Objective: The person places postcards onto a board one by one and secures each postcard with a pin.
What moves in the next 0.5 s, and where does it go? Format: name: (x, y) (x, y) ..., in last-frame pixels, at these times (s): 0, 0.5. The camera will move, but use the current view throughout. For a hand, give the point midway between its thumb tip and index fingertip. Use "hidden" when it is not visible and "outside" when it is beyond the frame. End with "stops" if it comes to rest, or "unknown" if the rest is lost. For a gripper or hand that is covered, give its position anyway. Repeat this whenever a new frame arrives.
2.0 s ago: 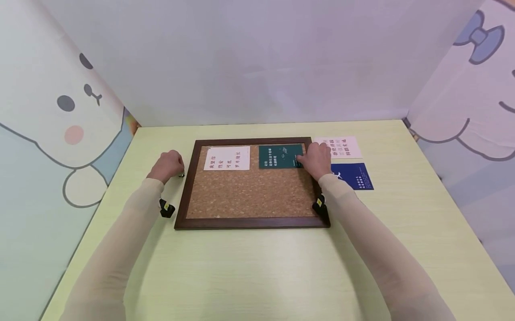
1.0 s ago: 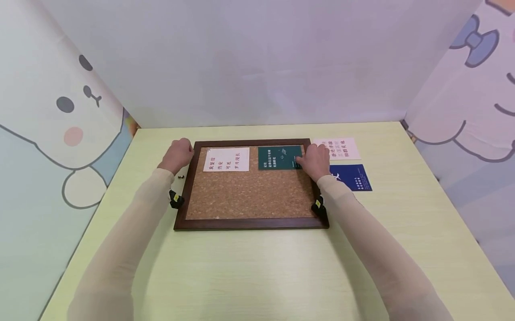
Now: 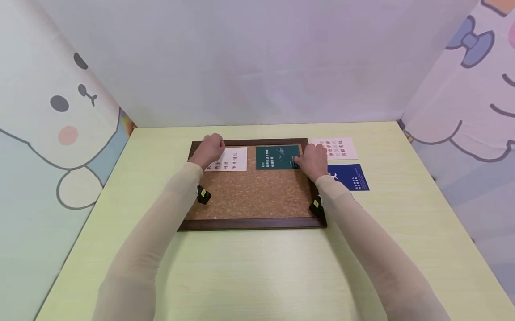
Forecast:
left hand: (219, 148) (233, 147)

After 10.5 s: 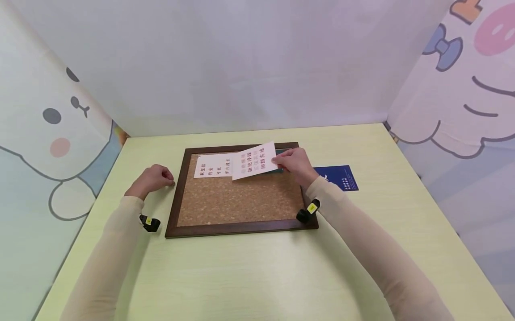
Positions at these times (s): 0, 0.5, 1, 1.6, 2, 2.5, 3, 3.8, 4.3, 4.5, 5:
white postcard with red and gray lettering: (254, 161) (241, 169) (229, 179) (218, 189) (215, 192) stops
left hand: (169, 183) (168, 185) (167, 185) (165, 185) (164, 183) (165, 180) (166, 178) (170, 177) (179, 177) (183, 178) (190, 182)
right hand: (273, 161) (260, 169) (246, 179) (236, 190) (234, 196) stops

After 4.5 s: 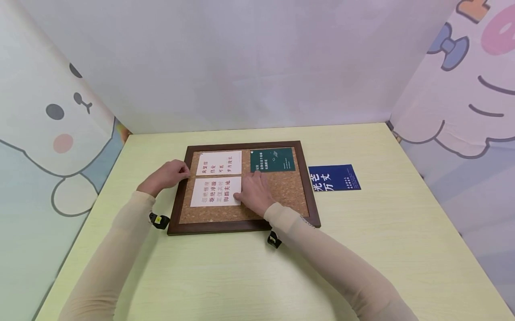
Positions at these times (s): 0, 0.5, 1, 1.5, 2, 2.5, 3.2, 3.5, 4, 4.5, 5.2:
right hand: (240, 195) (240, 195) (240, 195) (239, 195) (257, 180) (307, 161) (351, 165) (352, 169) (349, 177) (348, 177) (352, 176)

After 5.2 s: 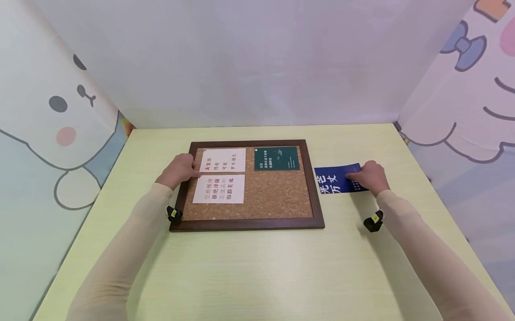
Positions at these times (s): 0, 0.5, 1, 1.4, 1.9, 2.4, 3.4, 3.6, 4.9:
navy blue postcard: (341, 178) (343, 178) (346, 178) (349, 176) (353, 173) (357, 171) (353, 167) (347, 166) (298, 171)
left hand: (194, 174) (194, 174) (194, 174) (194, 174) (194, 173) (193, 173) (191, 176) (184, 175) (166, 179)
right hand: (358, 177) (364, 174) (370, 171) (375, 166) (378, 162) (379, 158) (373, 151) (367, 150) (321, 154)

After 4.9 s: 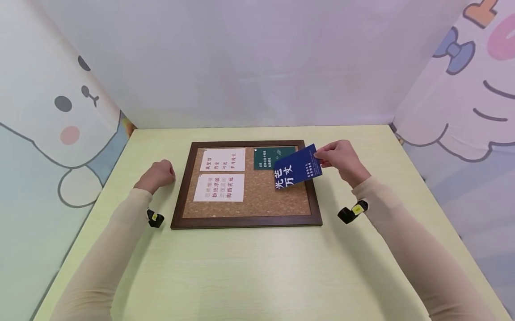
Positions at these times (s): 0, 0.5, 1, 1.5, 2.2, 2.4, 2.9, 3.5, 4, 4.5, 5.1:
navy blue postcard: (297, 168) (282, 176) (278, 180) (277, 184) stops
small metal thumbtack: hidden hidden hidden hidden hidden hidden hidden (186, 163) (202, 160) (219, 161) (240, 166)
left hand: (168, 178) (168, 179) (167, 178) (166, 177) (166, 173) (166, 172) (167, 171) (181, 165) (196, 162) (216, 161) (238, 166)
right hand: (319, 154) (303, 164) (300, 169) (300, 177) (300, 181) (301, 182) (301, 183) (305, 180) stops

